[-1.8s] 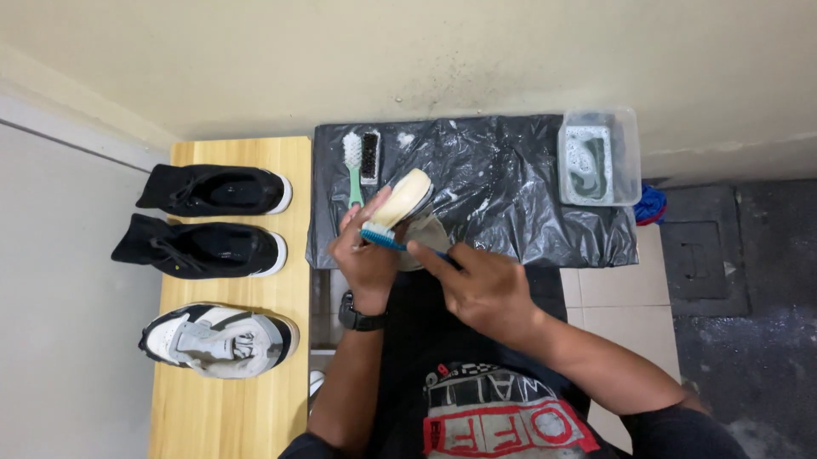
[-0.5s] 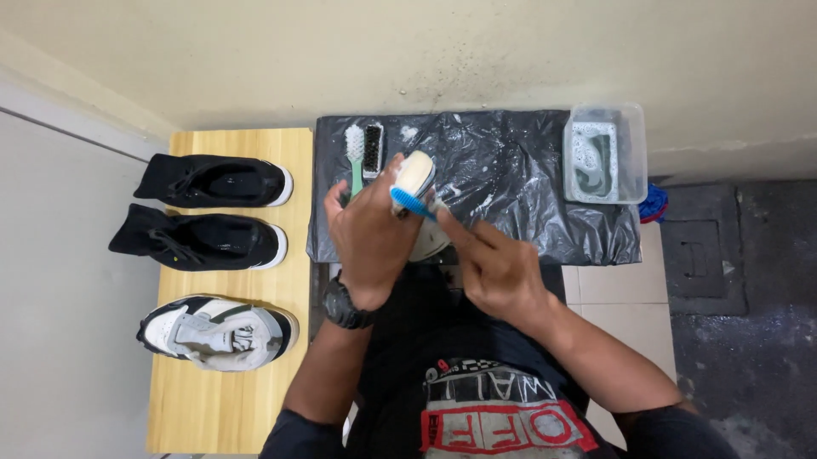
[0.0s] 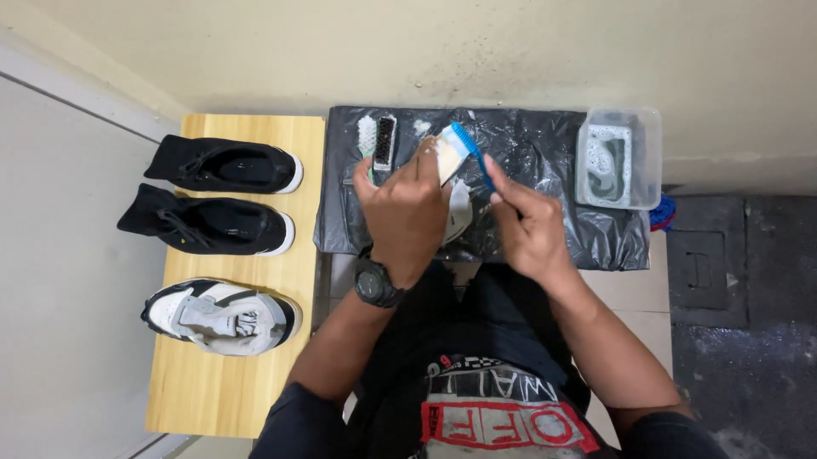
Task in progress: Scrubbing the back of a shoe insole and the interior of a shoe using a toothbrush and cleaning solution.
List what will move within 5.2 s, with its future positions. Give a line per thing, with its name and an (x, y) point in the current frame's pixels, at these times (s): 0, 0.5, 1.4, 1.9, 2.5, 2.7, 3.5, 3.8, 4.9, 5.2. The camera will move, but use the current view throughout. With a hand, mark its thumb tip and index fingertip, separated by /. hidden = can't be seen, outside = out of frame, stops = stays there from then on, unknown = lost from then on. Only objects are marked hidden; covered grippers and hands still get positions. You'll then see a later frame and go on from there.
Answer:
white and black sneaker with cream sole: (449, 185) (443, 201) (430, 198) (432, 200) (435, 194) (434, 194) (427, 201) (427, 194) (427, 201) (422, 199)
blue toothbrush: (480, 162) (468, 201) (462, 178) (467, 204) (428, 219) (427, 221) (475, 175) (427, 216) (468, 180) (443, 196)
left hand: (443, 186)/(430, 143) (450, 190)/(435, 152) (441, 186)/(411, 159) (446, 198)/(414, 168) (446, 190)/(415, 164) (445, 192)/(414, 167) (434, 193)/(404, 172) (436, 191)/(406, 168) (434, 194)/(402, 171) (431, 192)/(400, 172)
right hand: (497, 200)/(484, 165) (480, 211)/(463, 191) (490, 216)/(470, 210) (474, 214)/(460, 190) (467, 241)/(443, 223) (474, 243)/(441, 218) (490, 208)/(477, 174) (476, 243)/(442, 217) (484, 206)/(472, 174) (474, 228)/(455, 208)

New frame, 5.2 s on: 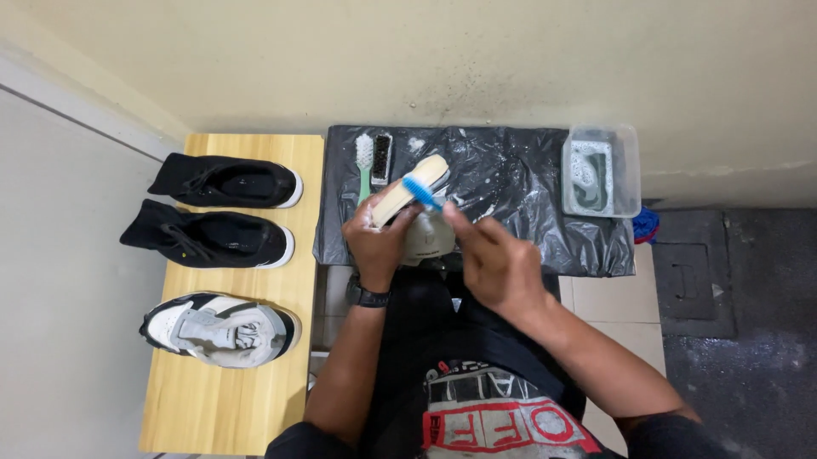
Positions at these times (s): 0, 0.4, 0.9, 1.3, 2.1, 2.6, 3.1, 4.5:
blue toothbrush: (439, 207) (414, 235) (463, 205) (466, 184) (446, 195) (456, 215) (411, 231) (410, 234)
right hand: (469, 237)/(450, 218) (446, 256)/(424, 234) (474, 222)/(462, 192) (484, 216)/(469, 185) (478, 226)/(456, 219) (466, 226)/(456, 200) (452, 255)/(419, 230) (456, 259)/(417, 231)

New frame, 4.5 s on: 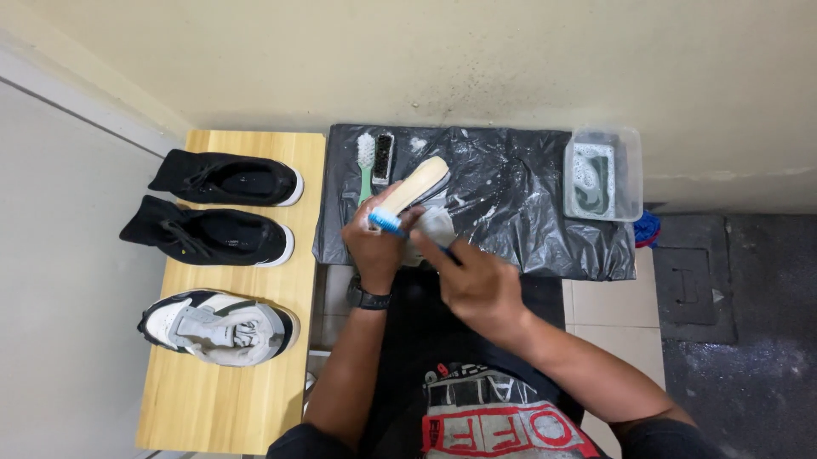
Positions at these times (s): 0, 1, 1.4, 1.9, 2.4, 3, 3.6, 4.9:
white and black sneaker with cream sole: (419, 207) (418, 212) (418, 207) (397, 201) (436, 222) (444, 217) (437, 209) (446, 214)
blue toothbrush: (411, 236) (457, 195) (413, 229) (517, 217) (596, 213) (598, 182) (619, 207) (611, 208)
left hand: (432, 206)/(398, 186) (426, 209)/(394, 189) (427, 206)/(394, 186) (391, 194)/(372, 191) (448, 188)/(429, 171) (455, 188)/(449, 170) (448, 206)/(424, 179) (481, 211)/(486, 172)
right hand: (457, 262)/(418, 232) (474, 224)/(459, 196) (459, 253)/(424, 226) (527, 251)/(527, 213) (601, 243)/(603, 232) (614, 200)/(609, 199) (626, 234)/(630, 220) (617, 237)/(623, 221)

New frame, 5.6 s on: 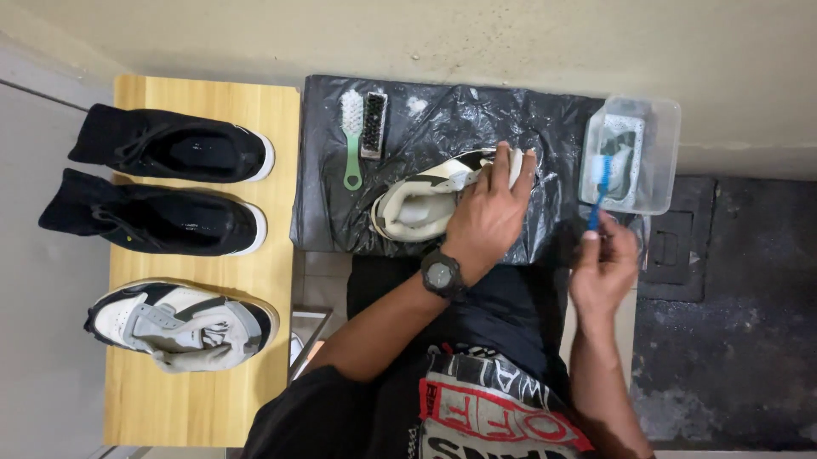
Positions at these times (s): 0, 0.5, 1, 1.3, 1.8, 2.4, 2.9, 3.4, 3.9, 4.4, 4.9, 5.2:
white and black sneaker with cream sole: (447, 194) (445, 200) (446, 198) (446, 199) (448, 198) (447, 200) (446, 201) (470, 197) stops
blue toothbrush: (599, 200) hidden hidden hidden hidden hidden hidden (580, 196) (629, 168) (474, 220) (489, 206) (478, 224)
left hand: (514, 187)/(528, 152) (515, 197)/(529, 158) (521, 209)/(537, 166) (527, 204)/(540, 165) (530, 205)/(543, 174) (532, 203)/(547, 175) (498, 196)/(522, 153) (474, 197)/(456, 137) (452, 190)/(461, 160) (453, 209)/(439, 148) (451, 213)/(439, 151) (452, 218)/(449, 159)
right hand: (593, 234)/(601, 215) (505, 247)/(497, 242) (501, 258)/(490, 265) (497, 265)/(488, 275) (495, 248)/(486, 259) (499, 259)/(493, 277) (495, 264)/(486, 253) (581, 230)/(591, 203) (639, 199)/(633, 180) (486, 255)/(485, 227) (495, 242)/(495, 213) (489, 259)/(487, 231)

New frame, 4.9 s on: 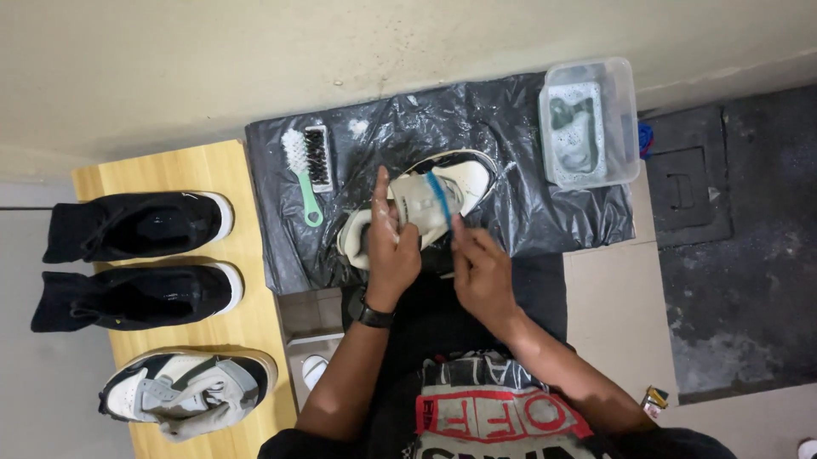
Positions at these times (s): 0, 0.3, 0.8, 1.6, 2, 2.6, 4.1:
blue toothbrush: (447, 210) (439, 231) (421, 205) (424, 227) (446, 200) (459, 205) (448, 216)
left hand: (406, 227)/(380, 168) (408, 233)/(393, 174) (409, 229)/(399, 182) stops
right hand: (460, 246)/(453, 218) (458, 264)/(449, 237) (443, 234)/(431, 210) (448, 257)/(434, 234) (459, 234)/(452, 209) (473, 239)/(464, 216) (465, 251)/(456, 225)

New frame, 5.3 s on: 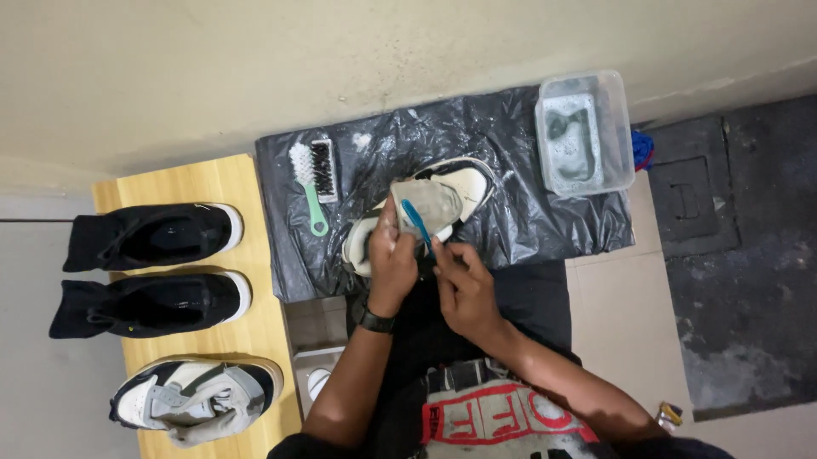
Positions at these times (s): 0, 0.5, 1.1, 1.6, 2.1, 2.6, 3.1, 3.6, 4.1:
blue toothbrush: (425, 235) (424, 234) (422, 215) (430, 247) (423, 229) (422, 215) (423, 248) (416, 220) (430, 261)
left hand: (412, 236)/(395, 186) (410, 239)/(395, 184) (410, 241)/(389, 187) (411, 239)/(384, 183) (411, 243)/(387, 184) (413, 240)/(395, 182) (416, 235)/(390, 180) (412, 245)/(386, 183) (395, 211)/(389, 182)
right hand: (441, 269)/(435, 238) (445, 267)/(431, 239) (444, 247)/(431, 222) (453, 277)/(442, 251) (443, 259)/(431, 234) (443, 244)/(430, 219) (445, 277)/(431, 253) (436, 251)/(424, 225) (454, 297)/(443, 268)

